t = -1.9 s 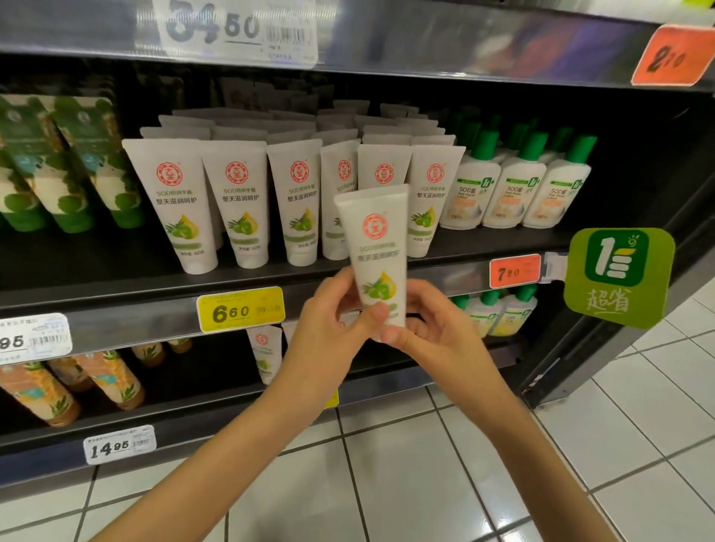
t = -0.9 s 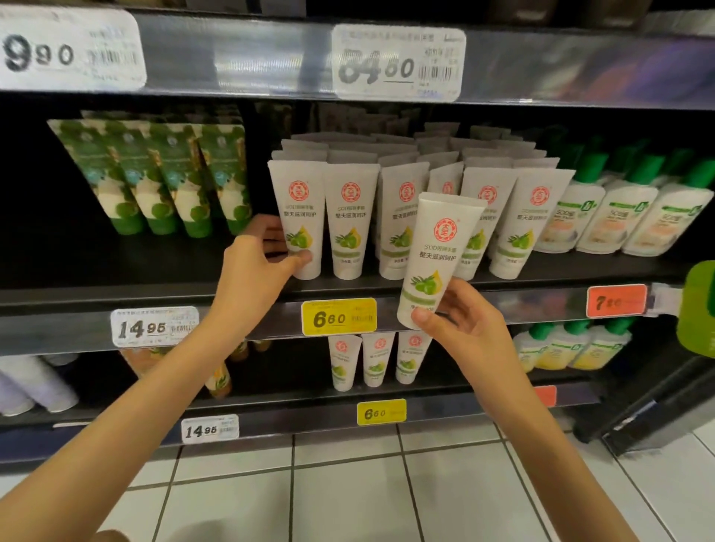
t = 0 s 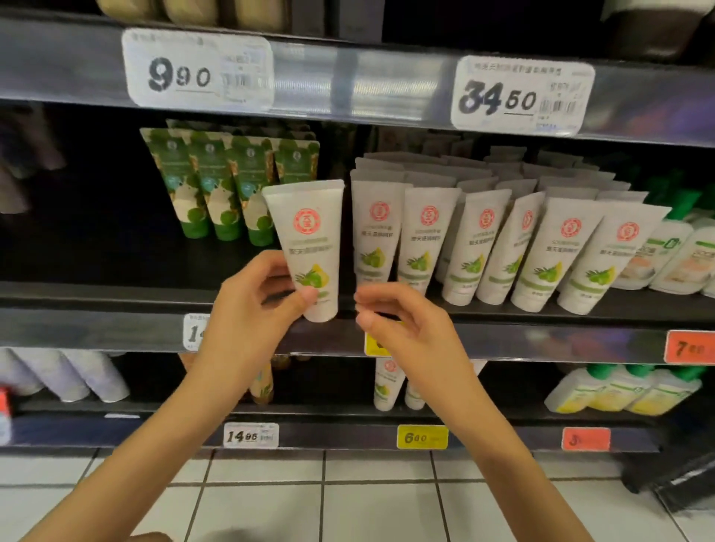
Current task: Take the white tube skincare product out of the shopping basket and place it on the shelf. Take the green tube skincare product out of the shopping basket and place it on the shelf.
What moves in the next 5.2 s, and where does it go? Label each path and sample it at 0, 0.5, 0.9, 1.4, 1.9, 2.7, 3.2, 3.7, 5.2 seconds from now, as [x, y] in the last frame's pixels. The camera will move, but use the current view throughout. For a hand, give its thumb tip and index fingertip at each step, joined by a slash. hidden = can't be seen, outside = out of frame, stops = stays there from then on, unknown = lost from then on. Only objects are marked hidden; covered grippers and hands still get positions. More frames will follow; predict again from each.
white tube with red logo and olive print: [309, 248] [320, 229] [327, 232] stops
green patterned hand cream tube: hidden hidden hidden hidden outside outside outside outside [165, 190]
green patterned hand cream tube: hidden hidden hidden hidden hidden outside outside outside [203, 196]
left hand: [319, 288]/[319, 260] [318, 261]/[316, 228] [325, 264]/[322, 232] [82, 363]/[112, 342] unknown
right hand: [356, 313]/[352, 291] [418, 301]/[405, 291] [422, 299]/[411, 291] [217, 337]/[199, 334] outside outside outside outside [200, 251]/[219, 228]

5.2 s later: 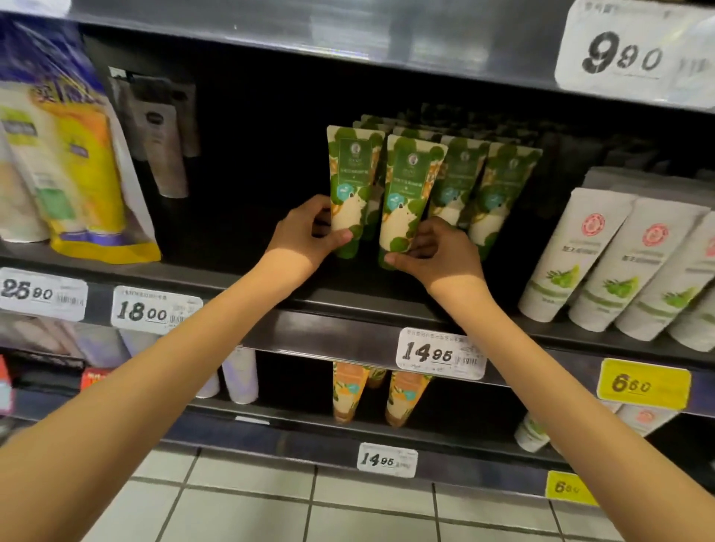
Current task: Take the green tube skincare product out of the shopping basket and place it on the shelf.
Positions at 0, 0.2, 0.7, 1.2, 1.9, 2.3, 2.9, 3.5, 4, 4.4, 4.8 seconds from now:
green patterned hand cream tube: outside outside outside outside outside outside outside outside [200, 325] [412, 208] [411, 219]
green patterned hand cream tube: outside outside outside outside outside outside outside outside [283, 325] [488, 225] [487, 225]
left hand: [348, 227]/[340, 200] [354, 227]/[342, 201] [360, 231]/[351, 206] [345, 237]/[337, 215] unknown
right hand: [380, 257]/[405, 234] [379, 254]/[406, 233] [384, 251]/[404, 232] [394, 250]/[418, 233] outside outside outside outside [267, 411]/[246, 372] [462, 272]/[462, 245] [467, 262]/[484, 237]

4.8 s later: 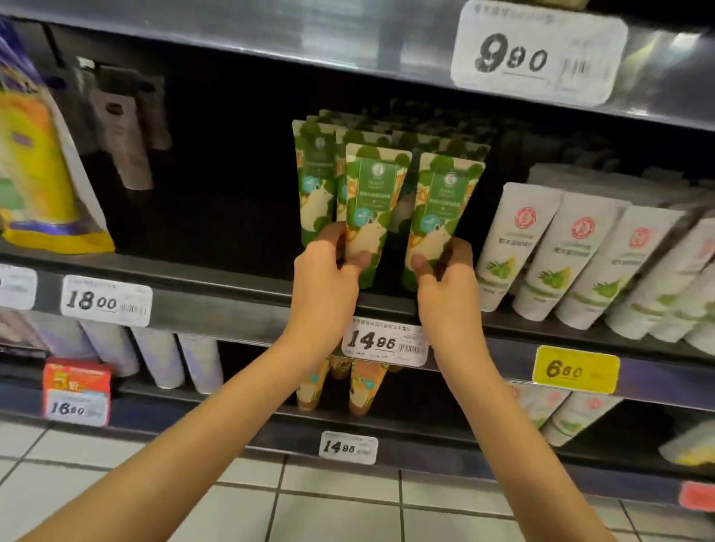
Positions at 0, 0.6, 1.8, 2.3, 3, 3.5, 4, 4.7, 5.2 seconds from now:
green patterned hand cream tube: [370, 212] [324, 203] [406, 224] [449, 212] [451, 202] hidden hidden hidden hidden
green patterned hand cream tube: [438, 218] [408, 202] [404, 197] stops
left hand: [361, 243]/[357, 220] [324, 235]/[309, 207] [384, 256]/[388, 230] [333, 230]/[345, 213] [296, 232]/[313, 217] outside unknown
right hand: [416, 254]/[436, 229] [383, 241]/[411, 228] [386, 274]/[409, 244] [429, 270]/[455, 243] [420, 252]/[460, 244] outside outside outside outside

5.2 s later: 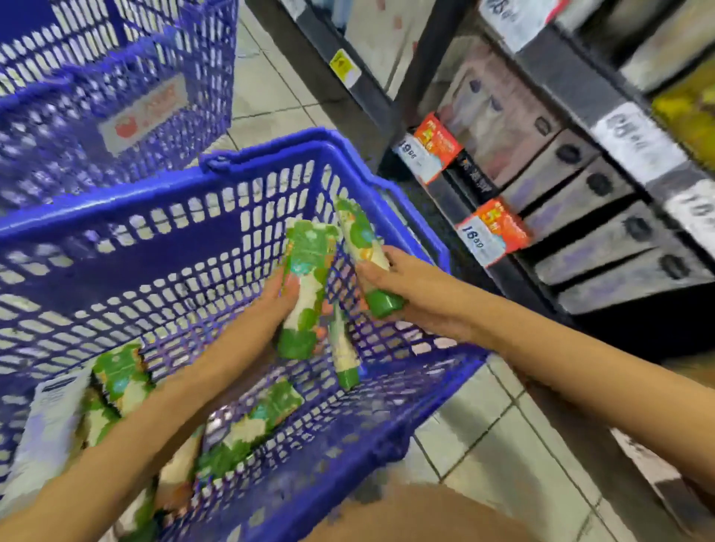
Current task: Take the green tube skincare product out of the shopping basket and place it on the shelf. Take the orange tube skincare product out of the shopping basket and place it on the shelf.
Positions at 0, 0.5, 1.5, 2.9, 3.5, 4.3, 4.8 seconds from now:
green patterned hand cream tube: [305, 287] outside outside hidden hidden hidden hidden
green patterned hand cream tube: [368, 256] outside outside hidden hidden hidden hidden
orange patterned hand cream tube: [179, 467] [179, 467] [179, 467] [179, 467] [191, 421] [233, 320] [231, 317]
orange patterned hand cream tube: [66, 512] [66, 512] [66, 512] [66, 512] [66, 512] [66, 512] [94, 450]
left hand: [305, 279]/[303, 276] outside outside [342, 276]/[361, 255] [197, 438]/[181, 443] [42, 469]/[22, 446] [128, 459]/[102, 480]
right hand: [354, 263]/[350, 264] outside outside [557, 340]/[513, 316] [261, 348]/[269, 362] [226, 299]/[217, 325] [216, 301]/[209, 319]

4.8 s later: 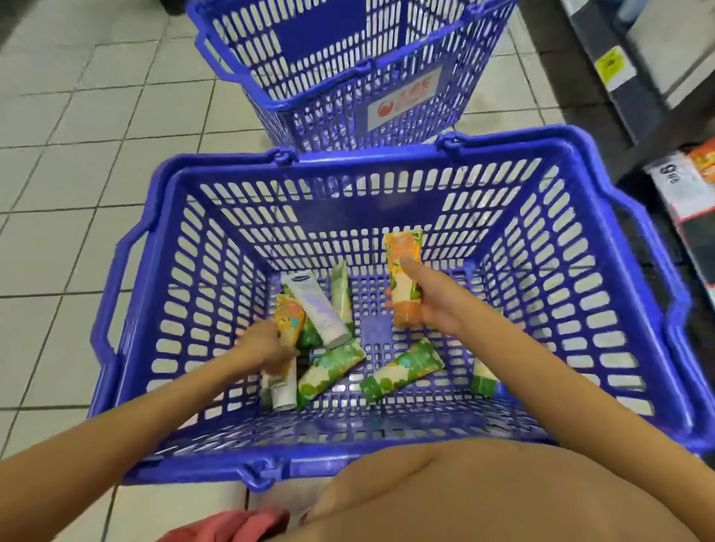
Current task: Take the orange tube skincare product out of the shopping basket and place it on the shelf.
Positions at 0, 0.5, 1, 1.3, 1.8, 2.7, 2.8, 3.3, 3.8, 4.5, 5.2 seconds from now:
orange patterned hand cream tube: [404, 277] outside hidden outside outside outside outside outside outside outside outside
orange patterned hand cream tube: [285, 330] [517, 412] outside outside outside outside outside outside outside outside outside
right hand: [397, 260]/[386, 274] [666, 300]/[629, 279] unknown

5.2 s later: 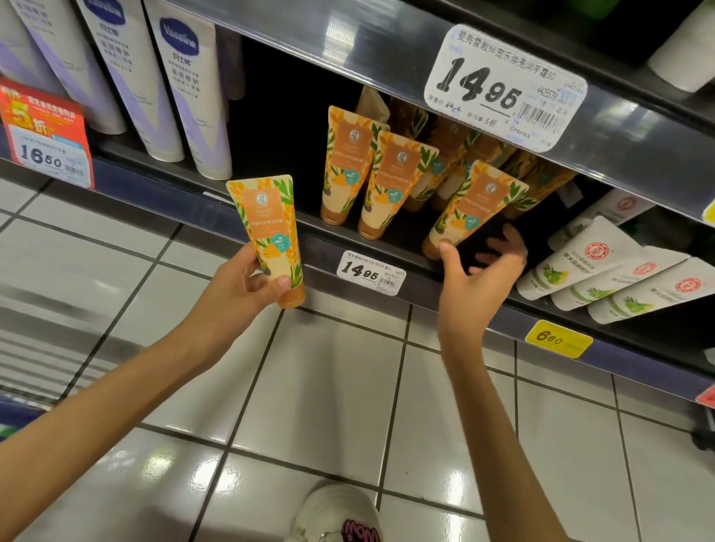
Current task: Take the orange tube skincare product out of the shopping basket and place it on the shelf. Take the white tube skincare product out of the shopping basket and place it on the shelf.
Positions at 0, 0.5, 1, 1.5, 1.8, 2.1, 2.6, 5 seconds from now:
orange patterned hand cream tube: [470, 208] [432, 202] stops
orange patterned hand cream tube: [271, 239] [290, 236] [390, 272] [483, 215] [471, 217] stops
left hand: [291, 271]/[291, 242] [310, 271]/[312, 241] [383, 324]/[388, 292] [367, 285]/[383, 269] [337, 281]/[355, 270] [338, 272]/[355, 262] [100, 303]/[132, 296] unknown
right hand: [443, 237]/[494, 225] [405, 232]/[418, 214] [366, 325]/[378, 292] [454, 249]/[465, 226] [445, 251]/[459, 229] [446, 252]/[460, 231] [194, 264]/[181, 248] outside

